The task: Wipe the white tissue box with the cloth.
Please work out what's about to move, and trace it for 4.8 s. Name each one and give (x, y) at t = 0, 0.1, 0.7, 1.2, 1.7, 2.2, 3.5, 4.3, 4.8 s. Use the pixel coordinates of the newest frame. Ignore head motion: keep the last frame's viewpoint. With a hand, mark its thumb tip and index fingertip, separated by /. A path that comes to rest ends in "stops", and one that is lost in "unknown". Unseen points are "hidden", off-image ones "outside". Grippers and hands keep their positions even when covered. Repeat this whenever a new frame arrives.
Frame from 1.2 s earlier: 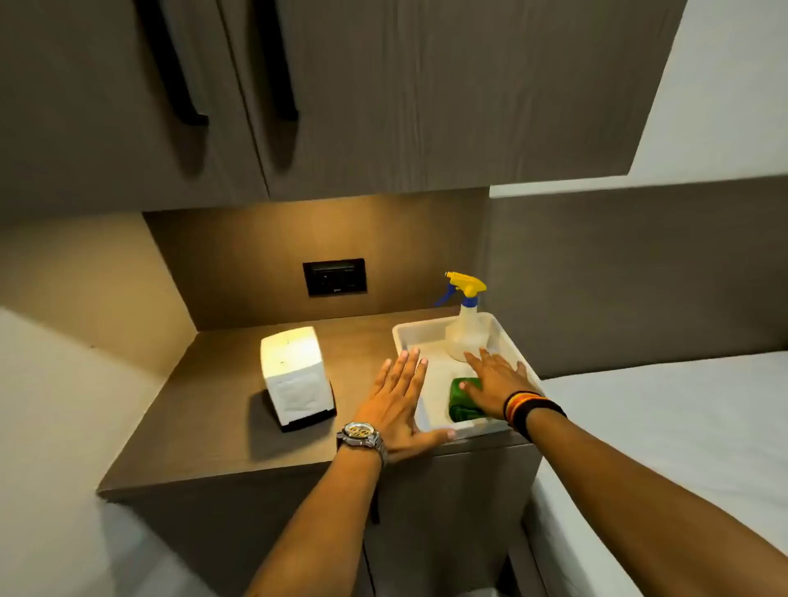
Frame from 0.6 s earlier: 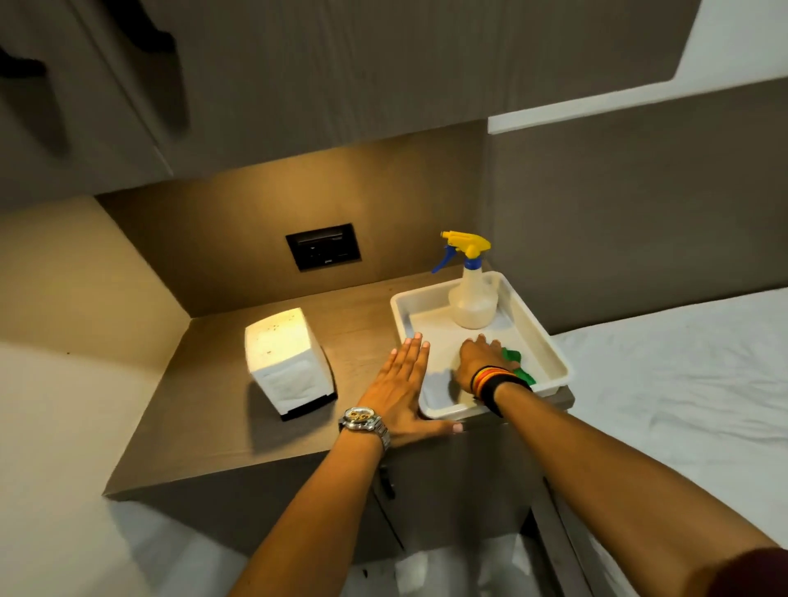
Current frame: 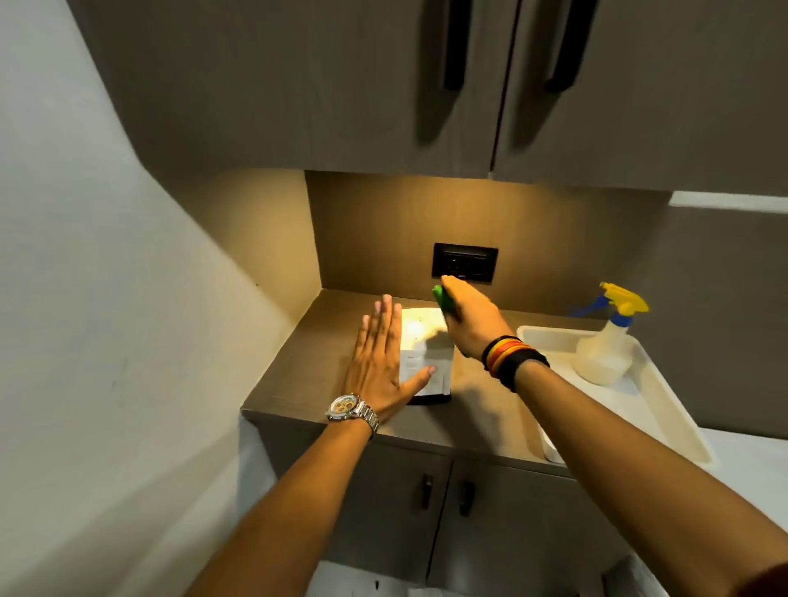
green cloth: (443, 299) (413, 313) (399, 330) (411, 334) (398, 330) (400, 313) (494, 356) (463, 358) (468, 340)
left hand: (435, 362)/(394, 306) (419, 365)/(373, 311) (439, 368)/(394, 320) (458, 371)/(393, 329) (454, 364)/(399, 327) (453, 369)/(399, 325) (431, 371)/(406, 306) (448, 327)/(446, 308) (446, 328)/(445, 308)
right hand: (447, 309)/(445, 287) (421, 328)/(417, 295) (411, 344)/(414, 313) (425, 343)/(424, 315) (411, 341)/(402, 316) (414, 319)/(407, 303) (513, 351)/(503, 329) (455, 350)/(464, 338) (453, 346)/(462, 325)

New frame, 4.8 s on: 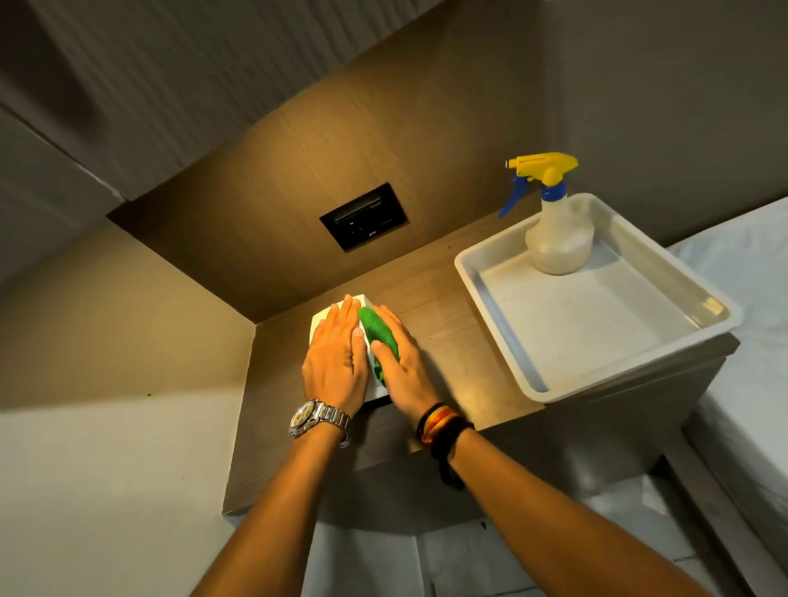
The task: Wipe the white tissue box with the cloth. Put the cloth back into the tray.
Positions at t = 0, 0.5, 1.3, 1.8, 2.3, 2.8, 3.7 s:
green cloth: (378, 337) (383, 358) (385, 365) (373, 325) (371, 323) (420, 343) (607, 307)
left hand: (356, 329)/(350, 301) (353, 329)/(351, 302) (354, 329)/(350, 300) (353, 329)/(345, 304) (354, 329)/(347, 303) (356, 331)/(349, 299) (522, 332)/(496, 292)
right hand: (376, 344)/(376, 310) (373, 378)/(389, 327) (401, 399)/(390, 328) (396, 353)/(374, 294) (397, 341)/(370, 288) (460, 356)/(421, 289) (541, 346)/(552, 300)

